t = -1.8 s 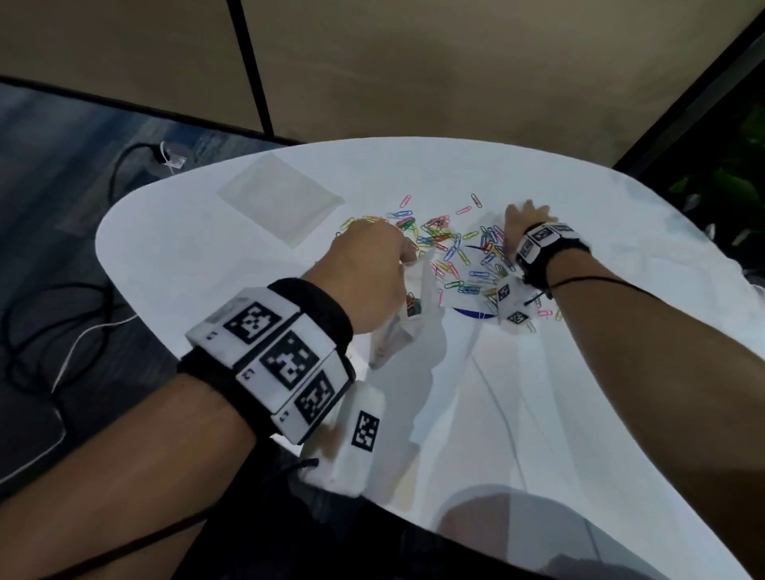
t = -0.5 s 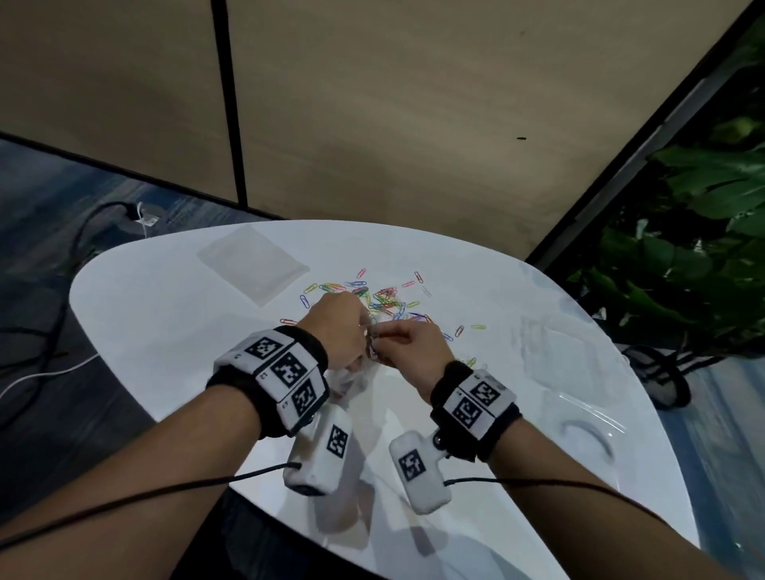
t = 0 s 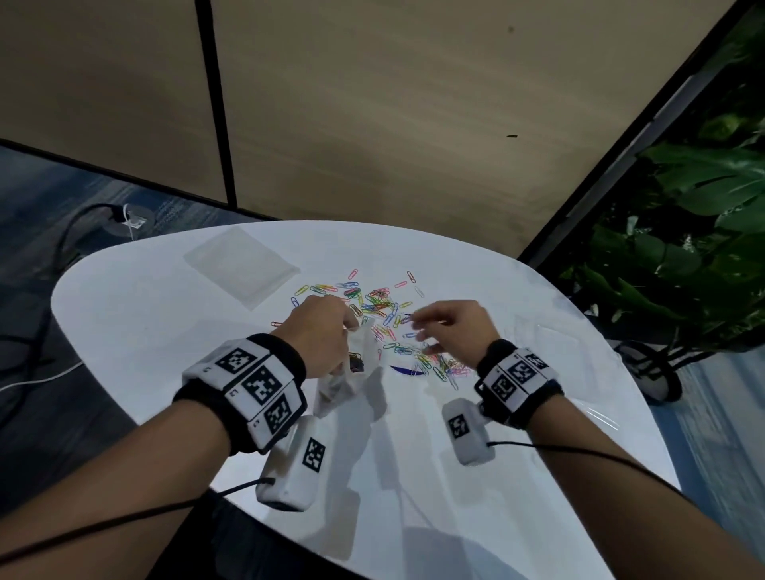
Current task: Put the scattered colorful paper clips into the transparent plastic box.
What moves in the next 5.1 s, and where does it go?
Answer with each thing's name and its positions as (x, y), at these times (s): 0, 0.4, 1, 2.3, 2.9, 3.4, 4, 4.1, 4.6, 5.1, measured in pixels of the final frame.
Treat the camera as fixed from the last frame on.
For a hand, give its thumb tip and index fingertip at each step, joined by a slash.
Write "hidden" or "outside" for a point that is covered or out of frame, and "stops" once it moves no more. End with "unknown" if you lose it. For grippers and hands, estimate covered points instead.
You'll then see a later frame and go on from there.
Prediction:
small clear plastic bag: (351, 365) (347, 369) (349, 368) (337, 384) (336, 368) (336, 369) (343, 367) (346, 367) (337, 368) (330, 366)
left hand: (337, 328)/(357, 324) (335, 338)/(356, 325) (333, 334)/(356, 327) (335, 337)/(359, 342) (318, 334)/(337, 324) (319, 334)/(338, 327) (322, 338)/(344, 331) (328, 337)/(350, 325) (317, 336)/(341, 333) (307, 336)/(325, 333)
right hand: (427, 331)/(411, 321) (441, 370)/(440, 348) (438, 316)/(434, 318) (367, 352)/(350, 362) (455, 325)/(464, 315) (392, 345)/(387, 335) (401, 313)/(395, 309) (375, 326)/(372, 322) (446, 359)/(451, 328) (427, 388)/(432, 352)

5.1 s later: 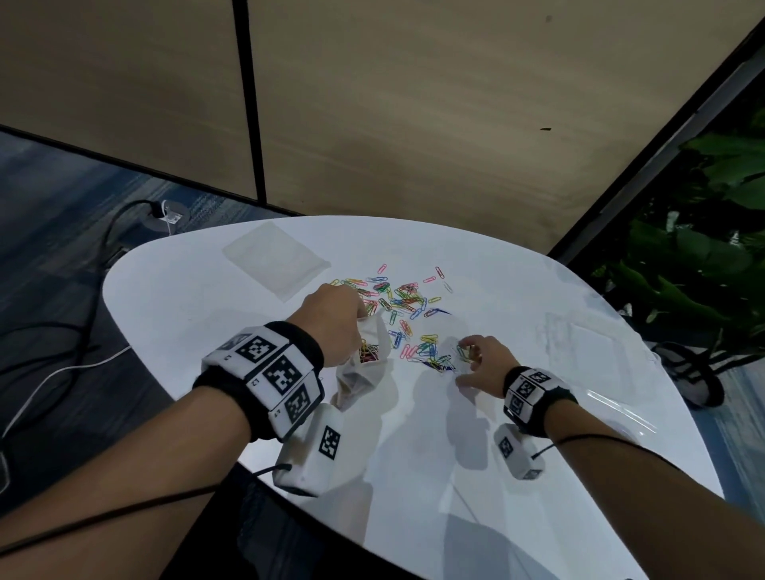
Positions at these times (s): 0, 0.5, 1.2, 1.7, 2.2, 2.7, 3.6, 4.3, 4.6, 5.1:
small clear plastic bag: (365, 358) (361, 360) (366, 358) (340, 355) (252, 322) (279, 330) (274, 340) (272, 320) (276, 320) (288, 320)
bunch of colorful paper clips: (404, 311) (404, 311) (404, 311) (404, 311) (404, 311) (404, 311) (404, 311) (404, 311) (357, 285) (340, 277)
left hand: (343, 327)/(360, 325) (343, 326)/(360, 319) (346, 331)/(367, 331) (312, 315)/(337, 314) (223, 292)/(247, 287) (262, 298)/(285, 295) (263, 298)/(284, 291) (243, 295)/(266, 284) (251, 289)/(273, 283) (271, 298)/(290, 288)
right hand: (456, 383)/(461, 348) (409, 338)/(413, 331) (397, 310)/(392, 306) (436, 331)/(440, 312) (398, 353)/(413, 322) (402, 330)/(406, 339) (289, 303)/(280, 299) (332, 313)/(327, 285) (369, 311)/(358, 305) (358, 264)/(358, 263)

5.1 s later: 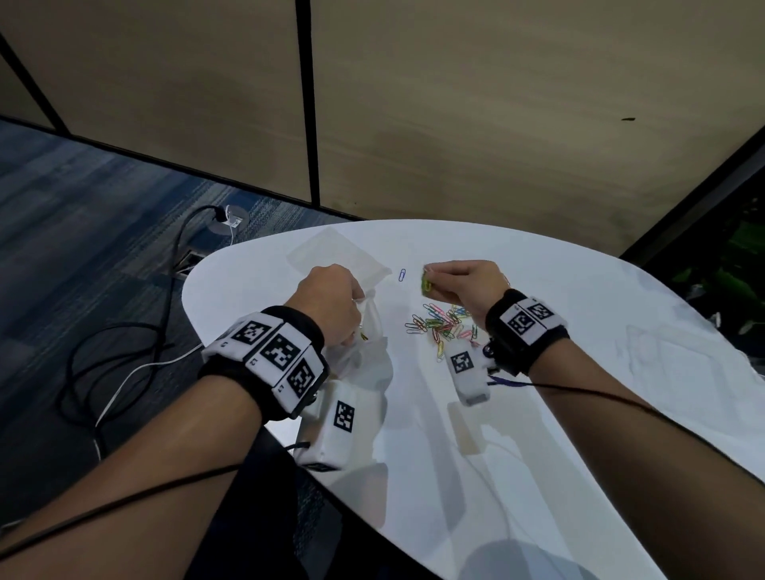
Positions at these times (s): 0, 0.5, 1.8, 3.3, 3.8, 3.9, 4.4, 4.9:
small clear plastic bag: (359, 332) (353, 351) (365, 342) (399, 339) (389, 339) (385, 336) (383, 336) (373, 353)
bunch of colorful paper clips: (442, 323) (442, 323) (442, 323) (442, 323) (442, 323) (437, 332) (457, 334) (493, 319)
left hand: (342, 310)/(360, 300) (356, 307)/(371, 306) (353, 307)/(370, 300) (389, 301)/(401, 295) (376, 301)/(390, 298) (368, 300)/(383, 298) (368, 306)/(382, 301) (374, 308)/(386, 301)
right hand: (428, 274)/(426, 273) (375, 311)/(365, 312) (477, 306)/(472, 306) (446, 293)/(434, 292) (454, 289)/(456, 281) (430, 309)/(431, 299) (453, 314)/(454, 313) (393, 319)/(392, 313)

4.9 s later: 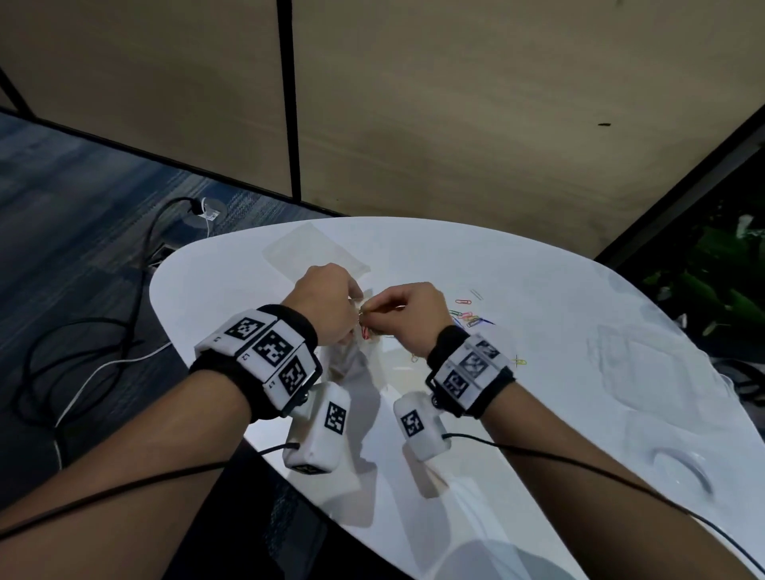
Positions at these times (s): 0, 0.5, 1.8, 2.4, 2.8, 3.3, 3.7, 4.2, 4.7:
small clear plastic bag: (347, 352) (353, 333) (362, 335) (355, 357) (356, 359) (353, 359) (367, 341) (365, 344) (368, 355)
bunch of colorful paper clips: (466, 318) (466, 318) (448, 349) (469, 319) (469, 319) (469, 319) (451, 347) (443, 368) (478, 392)
left hand: (348, 305)/(361, 298) (336, 302)/(350, 293) (344, 309)/(362, 303) (362, 306)/(374, 302) (363, 310)/(377, 305) (357, 311)/(374, 306) (358, 304)/(371, 300) (351, 309)/(371, 308) (357, 317)/(372, 320)
right hand: (368, 316)/(366, 310) (450, 277)/(445, 274) (451, 331)/(447, 326) (377, 333)/(370, 321) (384, 333)/(370, 334) (381, 328)/(368, 328) (465, 338)/(465, 323) (458, 376)/(449, 370) (436, 326)/(435, 320)

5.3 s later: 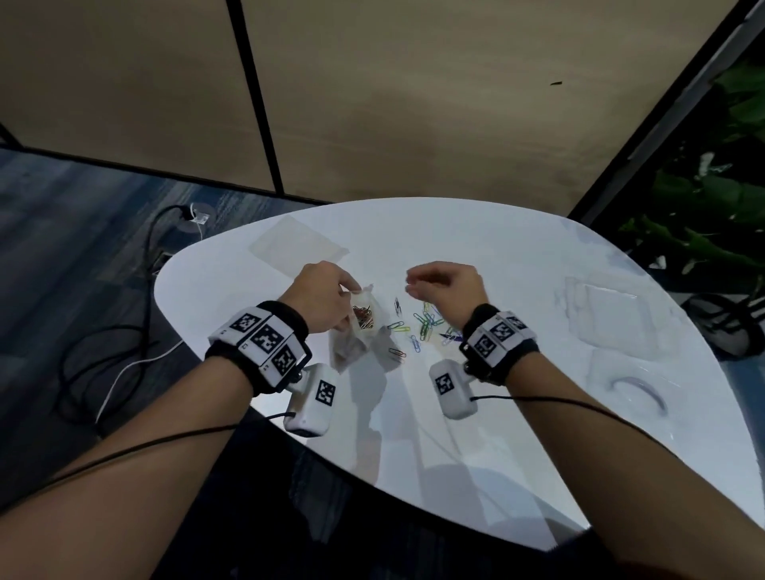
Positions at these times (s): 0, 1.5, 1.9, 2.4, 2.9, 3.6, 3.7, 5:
small clear plastic bag: (357, 324) (346, 316) (340, 329) (341, 316) (341, 317) (343, 318) (345, 317) (331, 320)
bunch of colorful paper clips: (421, 326) (421, 326) (421, 326) (421, 326) (415, 348) (417, 346) (417, 346) (425, 348)
left hand: (340, 293)/(358, 294) (325, 290)/(341, 286) (330, 294)/(344, 285) (318, 298)/(333, 288) (323, 304)/(336, 288) (323, 305)/(337, 289) (324, 304)/(339, 289) (311, 307)/(325, 290)
right hand: (412, 287)/(407, 277) (429, 315)/(424, 313) (351, 308)/(344, 302) (377, 366)/(371, 329) (412, 362)/(418, 327) (420, 328)/(416, 321) (404, 309)/(402, 303) (432, 339)/(431, 310)

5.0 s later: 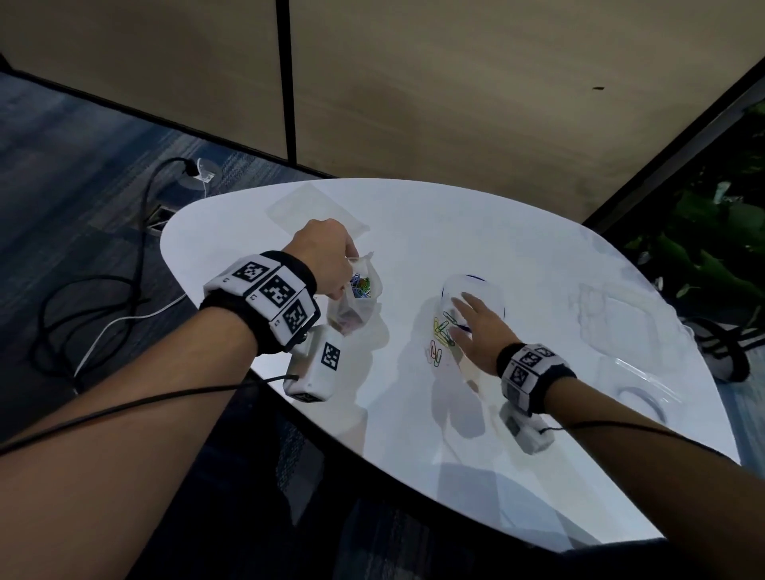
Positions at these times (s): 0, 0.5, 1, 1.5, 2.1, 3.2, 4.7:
bunch of colorful paper clips: (443, 335) (439, 341) (433, 348) (433, 348) (425, 342) (426, 356) (367, 296)
right hand: (451, 327)/(451, 298) (442, 366)/(431, 357) (429, 305)/(430, 298) (429, 270)/(416, 264) (432, 380)/(424, 338) (442, 357)/(444, 361) (438, 406)/(412, 367)

